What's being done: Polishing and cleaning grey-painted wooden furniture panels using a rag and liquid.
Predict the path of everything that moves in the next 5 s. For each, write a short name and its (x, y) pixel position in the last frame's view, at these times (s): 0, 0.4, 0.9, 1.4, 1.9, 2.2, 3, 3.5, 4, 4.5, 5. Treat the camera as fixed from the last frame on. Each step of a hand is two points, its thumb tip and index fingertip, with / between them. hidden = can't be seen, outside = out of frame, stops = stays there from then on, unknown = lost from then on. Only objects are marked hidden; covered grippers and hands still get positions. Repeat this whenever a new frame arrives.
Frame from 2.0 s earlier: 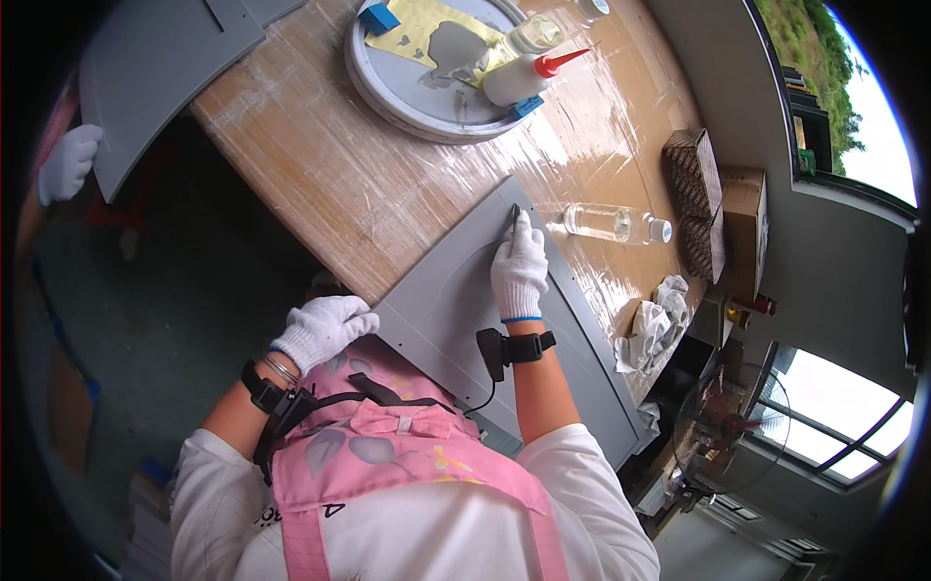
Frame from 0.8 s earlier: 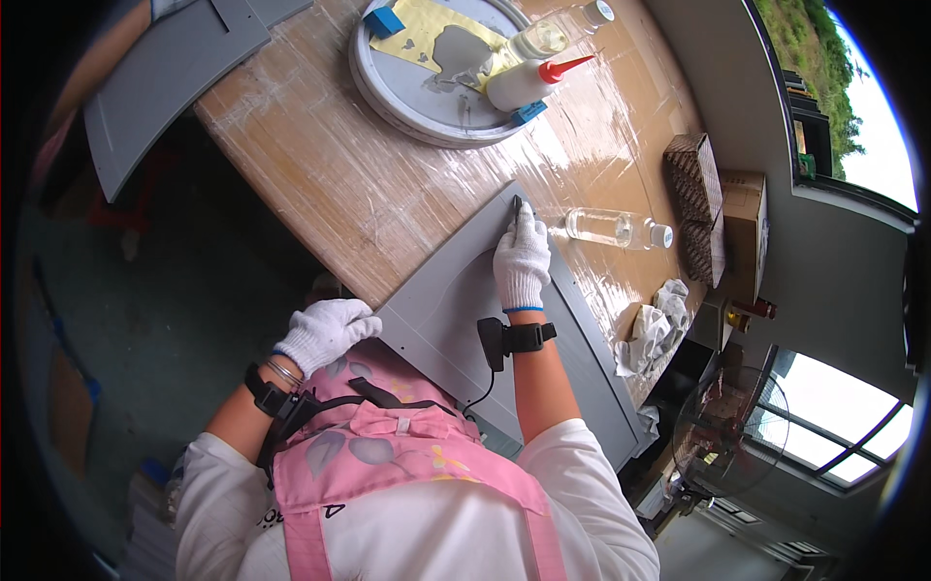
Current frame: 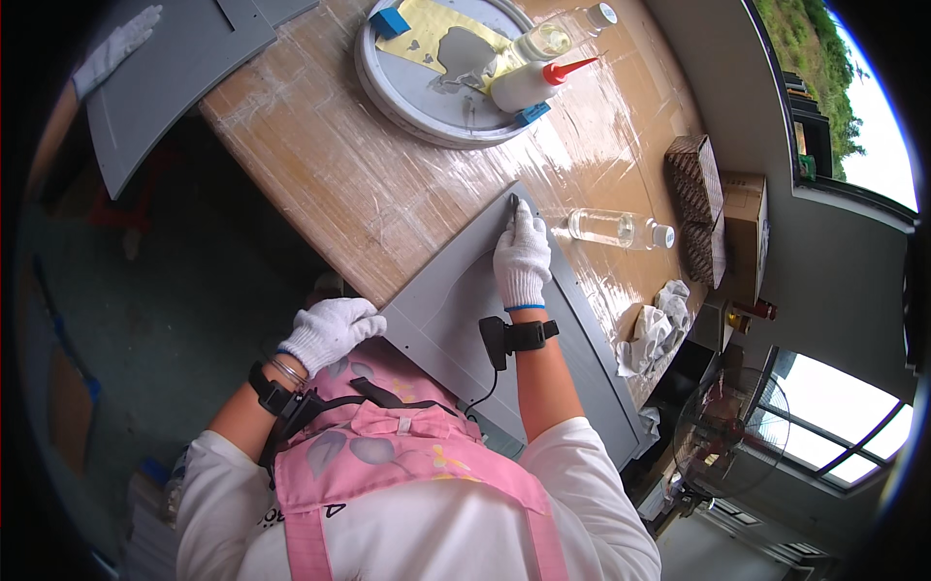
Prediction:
small metal scraper blade: (514, 203) (505, 202) (374, 315) (433, 349) (480, 375) (451, 359) (449, 356) (449, 355) (446, 354) (437, 347) (440, 348)
left hand: (384, 324)/(371, 328) (382, 323)/(371, 327) (362, 306)/(356, 306) (352, 263)/(350, 259) (423, 290)/(439, 261) stops
right hand: (510, 228)/(517, 204) (508, 231)/(516, 202) (426, 316)/(405, 285) (405, 364)/(400, 337) (493, 396)/(487, 369) (471, 383)/(460, 351) (467, 381)/(459, 347) (466, 380)/(457, 350) (465, 381)/(456, 348) (463, 376)/(452, 344) (458, 369)/(453, 338)

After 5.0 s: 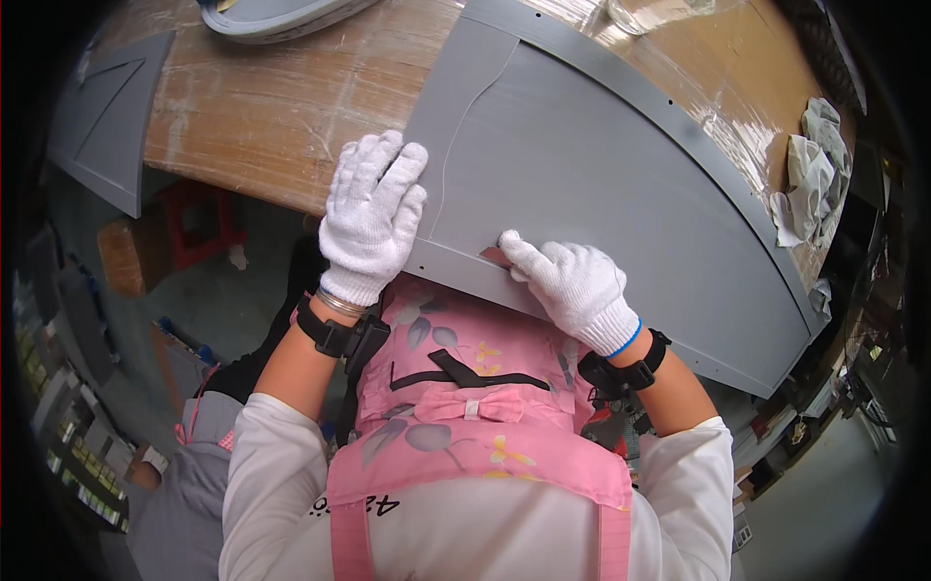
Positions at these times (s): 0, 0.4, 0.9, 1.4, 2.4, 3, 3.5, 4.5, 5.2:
small metal scraper blade: (496, 257) (496, 255) (490, 276) (495, 256) (458, 304) (542, 279) (508, 265) stops
right hand: (534, 279)/(508, 238) (539, 279)/(510, 239) (524, 293)/(499, 255) (533, 280)/(509, 242) (487, 337)/(476, 288) (563, 299)/(552, 266) (545, 295)/(530, 260) (530, 283)/(519, 251) (533, 283)/(521, 250)

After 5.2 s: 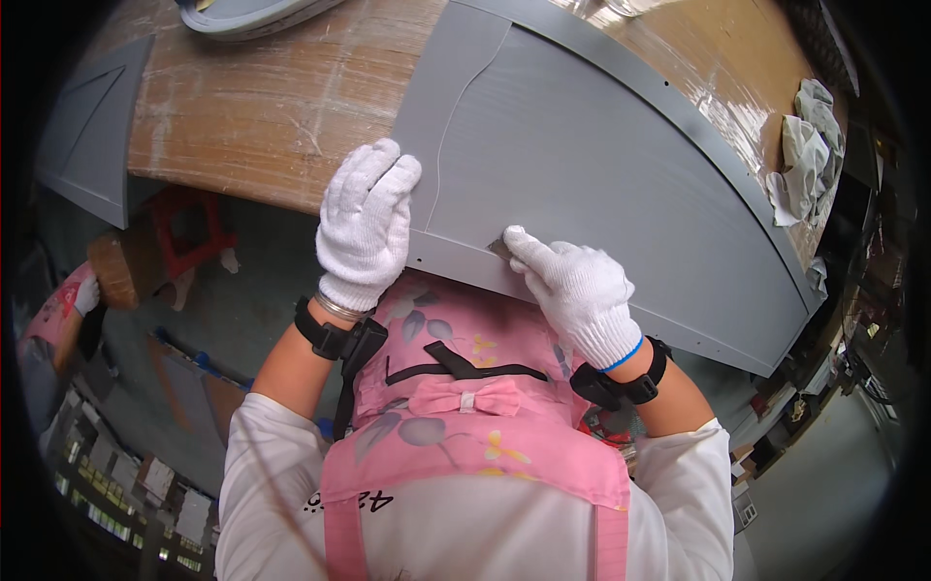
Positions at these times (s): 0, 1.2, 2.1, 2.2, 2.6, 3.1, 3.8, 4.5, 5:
small metal scraper blade: (500, 247) (447, 228) (440, 264) (431, 277) (467, 304) (561, 312) (454, 135) (442, 268) (559, 288)
left hand: (401, 189)/(413, 162) (393, 193)/(413, 165) (426, 266)/(409, 221) (426, 285)/(415, 255) (383, 297)/(375, 282) (425, 351)/(416, 323) (377, 255)/(354, 215) (334, 234)/(312, 200) (477, 311)/(488, 259)
right hand: (531, 270)/(517, 238) (472, 247)/(465, 210) (456, 280)/(456, 254) (446, 299)/(444, 272) (494, 322)/(491, 305) (573, 330)/(570, 316) (482, 169)/(460, 138) (473, 267)/(456, 235) (571, 305)/(580, 303)

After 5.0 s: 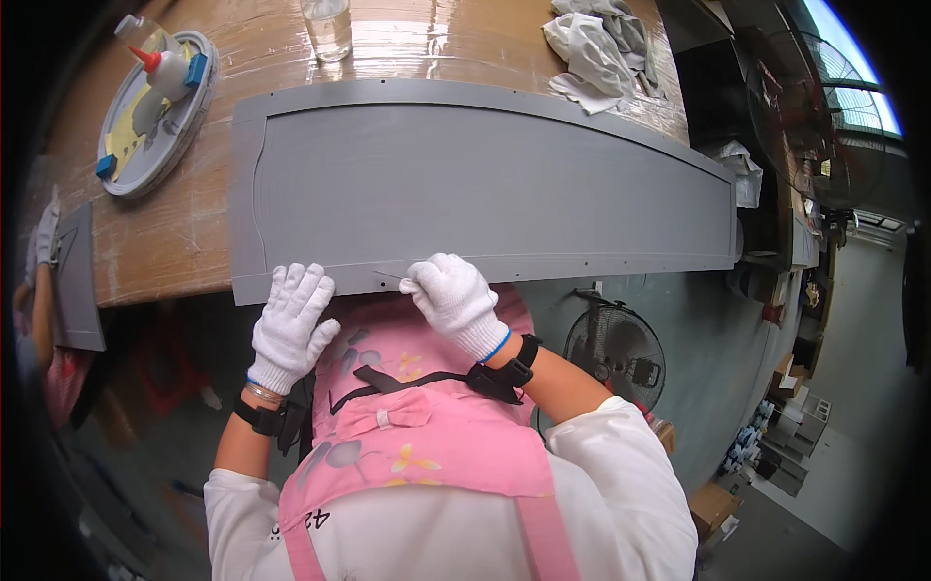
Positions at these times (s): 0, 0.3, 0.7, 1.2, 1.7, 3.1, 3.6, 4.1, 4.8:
small metal scraper blade: (391, 276) (578, 246) (517, 260) (582, 158) (555, 143) (548, 135) (465, 122) (489, 113) (526, 118)
left hand: (334, 322)/(322, 277) (348, 297)/(338, 256) (366, 276)/(363, 232) (344, 268)/(340, 224) (348, 275)/(349, 230) (285, 247)/(251, 215) (268, 246)/(235, 219) stops
right hand: (410, 285)/(418, 281) (576, 262)/(584, 259) (526, 277)/(534, 276) (572, 169)/(584, 167) (551, 155)/(563, 147) (564, 147)/(561, 134) (493, 134)/(491, 129) (503, 127)/(506, 110) (525, 137)/(535, 116)

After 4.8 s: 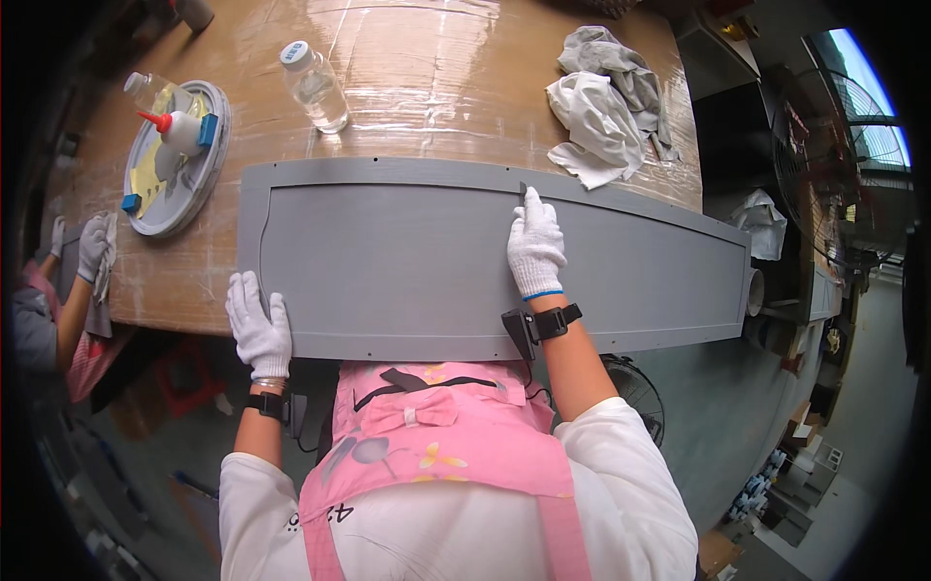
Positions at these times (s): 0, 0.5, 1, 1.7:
small metal scraper blade: (522, 190) (505, 202) (558, 182) (578, 194)
right hand: (520, 210)/(532, 187) (505, 222)/(516, 199) (544, 195)/(556, 182) (574, 213)/(583, 198)

